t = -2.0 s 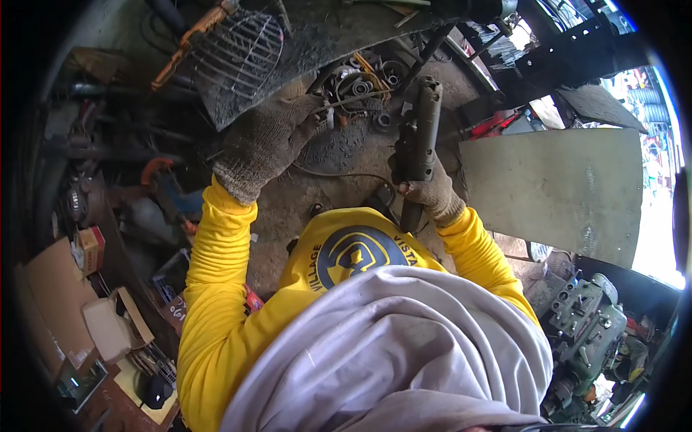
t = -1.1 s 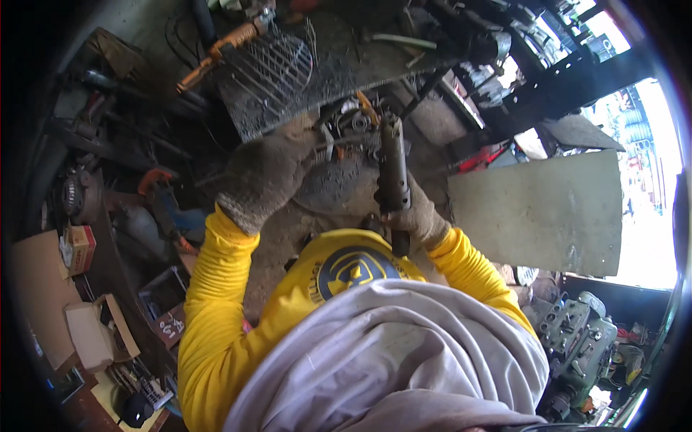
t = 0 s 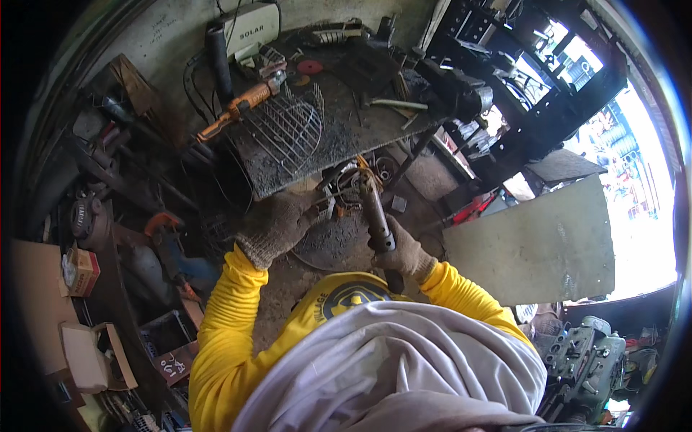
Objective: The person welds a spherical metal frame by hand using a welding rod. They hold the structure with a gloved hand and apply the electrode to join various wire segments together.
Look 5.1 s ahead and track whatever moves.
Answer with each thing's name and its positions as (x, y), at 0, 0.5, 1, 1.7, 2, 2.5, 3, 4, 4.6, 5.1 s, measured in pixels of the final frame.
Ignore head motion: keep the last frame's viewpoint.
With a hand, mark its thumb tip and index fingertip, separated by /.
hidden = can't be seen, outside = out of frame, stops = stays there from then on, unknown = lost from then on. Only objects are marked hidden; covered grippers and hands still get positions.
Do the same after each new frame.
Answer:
welding electrode holder: (376, 219) (380, 218) (389, 220) (396, 222) (412, 221) (401, 224) (391, 216) (378, 220) (385, 226) (405, 219)
thin welding rod: (308, 211) (321, 205) (320, 213) (330, 209) (341, 206) (328, 214) (320, 203) (319, 206) (319, 210) (334, 200)
left hand: (321, 210)/(324, 199) (324, 214)/(323, 196) (313, 221)/(315, 206) (307, 219)/(307, 208) (310, 219)/(310, 206) (313, 219)/(317, 207) (314, 213)/(314, 202) (304, 216)/(302, 204) (310, 220)/(306, 209) (329, 206)/(321, 194)
right hand: (375, 261)/(373, 219) (375, 264)/(380, 213) (381, 261)/(391, 209) (385, 268)/(389, 225) (397, 270)/(393, 225) (390, 271)/(389, 233) (383, 262)/(383, 217) (371, 255)/(390, 230) (375, 270)/(368, 253) (398, 258)/(391, 246)

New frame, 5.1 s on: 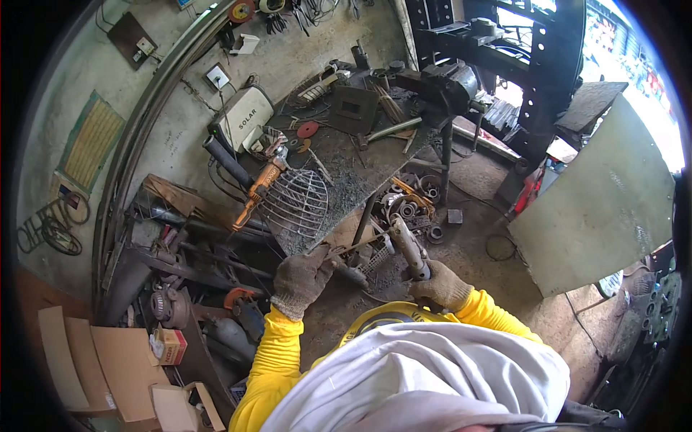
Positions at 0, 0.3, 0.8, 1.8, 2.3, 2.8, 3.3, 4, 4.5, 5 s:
welding electrode holder: (411, 249) (431, 228) (449, 201) (461, 200) (447, 235) (442, 220) (449, 213) (440, 203) (435, 203) (435, 198)
thin welding rod: (337, 254) (357, 234) (380, 204) (406, 157) (404, 181) (395, 180) (401, 173) (392, 170) stops
domed metal wire frame: (294, 203) (294, 203) (294, 203) (294, 207) (303, 207) (300, 204) (281, 205) (289, 222) (292, 218) (292, 224)
left hand: (332, 262)/(327, 251) (350, 243)/(343, 238) (380, 207)/(369, 201) (263, 214)/(253, 215) (255, 202)/(266, 199) (258, 200)/(268, 198) (240, 219)/(257, 206) (255, 237)/(268, 227) (252, 228)/(268, 224) (253, 236)/(269, 230)
right hand: (410, 290)/(406, 279) (432, 266)/(425, 258) (455, 237)/(445, 229) (440, 222)/(444, 213) (419, 253)/(428, 245) (418, 242)/(425, 237) (425, 235)/(432, 227) (422, 226)/(428, 214) (419, 230)/(425, 217) (418, 225)/(428, 212)

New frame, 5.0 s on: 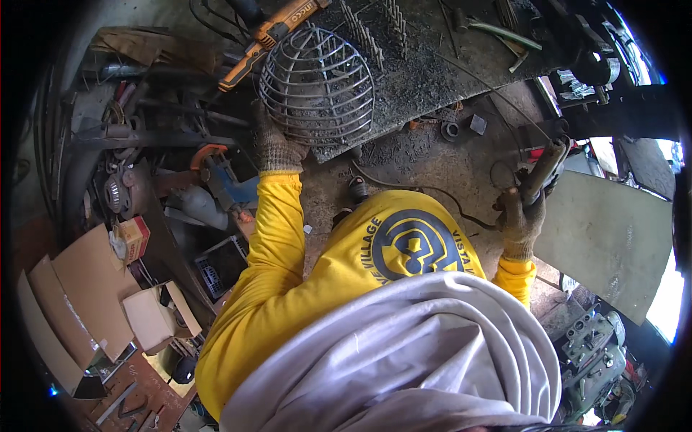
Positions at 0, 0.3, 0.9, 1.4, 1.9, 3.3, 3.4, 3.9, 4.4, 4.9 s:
welding electrode holder: (542, 173) (544, 175) (544, 177) (537, 165) (535, 167) (549, 154) (555, 145) (529, 141) (519, 151) (520, 186)
thin welding rod: (501, 94) (500, 93) (503, 97) (495, 93) (492, 97) hidden hidden (465, 79) (482, 81) (494, 88)
domed metal wire frame: (317, 86) (324, 85) (335, 85) (338, 86) (334, 85) (345, 76) (346, 72) (343, 70) (342, 77) (340, 71)
left hand: (256, 102)/(279, 91) (259, 91)/(283, 81) (273, 77)/(293, 75) (272, 77)/(295, 73) (273, 78)/(294, 74) (283, 78)/(301, 83) (284, 77)/(302, 82) (282, 75)/(301, 77) (292, 77)/(307, 78) (293, 83)/(303, 86)
right hand: (511, 189)/(521, 173) (513, 191)/(521, 174) (513, 192)/(523, 177) (508, 185)/(515, 172) (508, 190)/(520, 179) (530, 158)/(523, 158) (528, 157)/(525, 153) (509, 165)/(519, 151) (487, 166)/(496, 154) (480, 196)/(492, 185)

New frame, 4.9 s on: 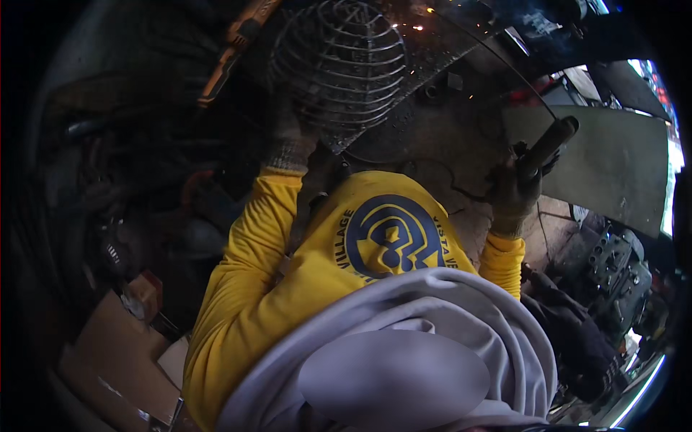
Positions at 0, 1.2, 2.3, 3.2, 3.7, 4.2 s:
welding electrode holder: (544, 150) (514, 228) (514, 230) (506, 229) (510, 229) (505, 228)
thin welding rod: (502, 59) (463, 127) (475, 132) (464, 143) (478, 136) (461, 130)
domed metal wire frame: (338, 65) (320, 77) (320, 78) (318, 77) (317, 76) (323, 79)
left hand: (290, 88)/(300, 89) (264, 105)/(270, 92) (263, 111)/(275, 90) (262, 116)/(268, 100) (267, 115)/(275, 98) (269, 111)/(275, 104)
right hand: (511, 166)/(517, 153) (476, 230)/(496, 208) (475, 227)/(499, 208) (471, 226)/(490, 209) (472, 230)/(498, 209) (467, 227)/(490, 206)

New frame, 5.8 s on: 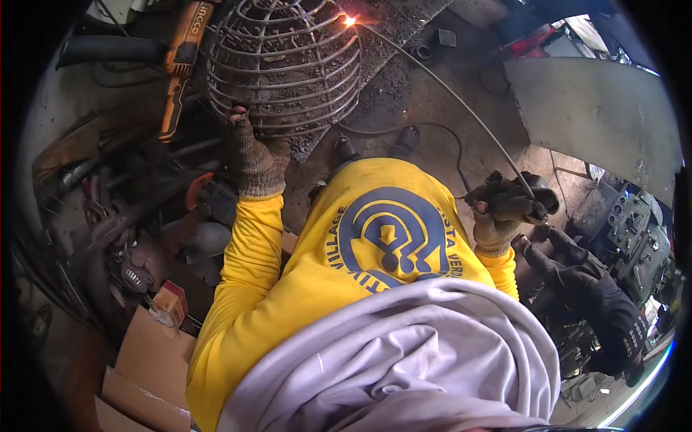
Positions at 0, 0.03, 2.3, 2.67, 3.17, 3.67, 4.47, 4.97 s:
thin welding rod: (457, 96) (458, 96) (468, 93) (453, 96) (451, 97) (475, 115) (450, 97) (452, 97)
left hand: (234, 119)/(239, 110) (234, 119)/(239, 110) (235, 115)/(249, 95) (235, 118)/(240, 107) stops
right hand: (475, 206)/(502, 180) (475, 206)/(501, 179) (476, 203)/(509, 180) (470, 207)/(495, 180) (471, 205)/(490, 178) (477, 207)/(500, 175) (470, 203)/(490, 177) (529, 202)/(519, 175)

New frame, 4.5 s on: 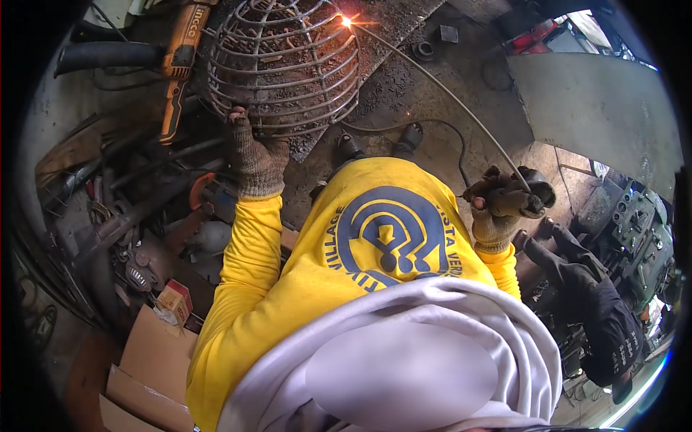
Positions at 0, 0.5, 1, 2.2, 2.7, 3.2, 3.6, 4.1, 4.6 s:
welding electrode holder: (514, 198) (517, 198) (515, 199) (517, 196) (516, 196) (520, 191) (525, 186) (528, 178) (514, 182)
thin welding rod: (452, 94) (454, 95) (456, 95) (460, 94) (455, 93) (459, 87) (472, 77) (478, 72) (453, 84)
domed metal wire frame: (284, 65) (285, 65) (285, 64) (285, 62) (285, 63) (284, 62) (283, 65) (270, 73) (279, 79)
left hand: (232, 116)/(239, 107) (230, 120)/(240, 105) (232, 117)/(238, 107) (233, 115)/(239, 99) (233, 113)/(241, 103) (227, 114)/(240, 98) (214, 97)/(247, 70) (198, 118)/(230, 76) (203, 129)/(235, 93)
right hand: (472, 202)/(493, 175) (532, 201)/(523, 172) (472, 205)/(492, 178) (485, 201)/(507, 171) (473, 202)/(494, 172) (478, 195)/(498, 173) (483, 187)/(498, 174) (487, 180)/(502, 160) (479, 187)/(495, 162)

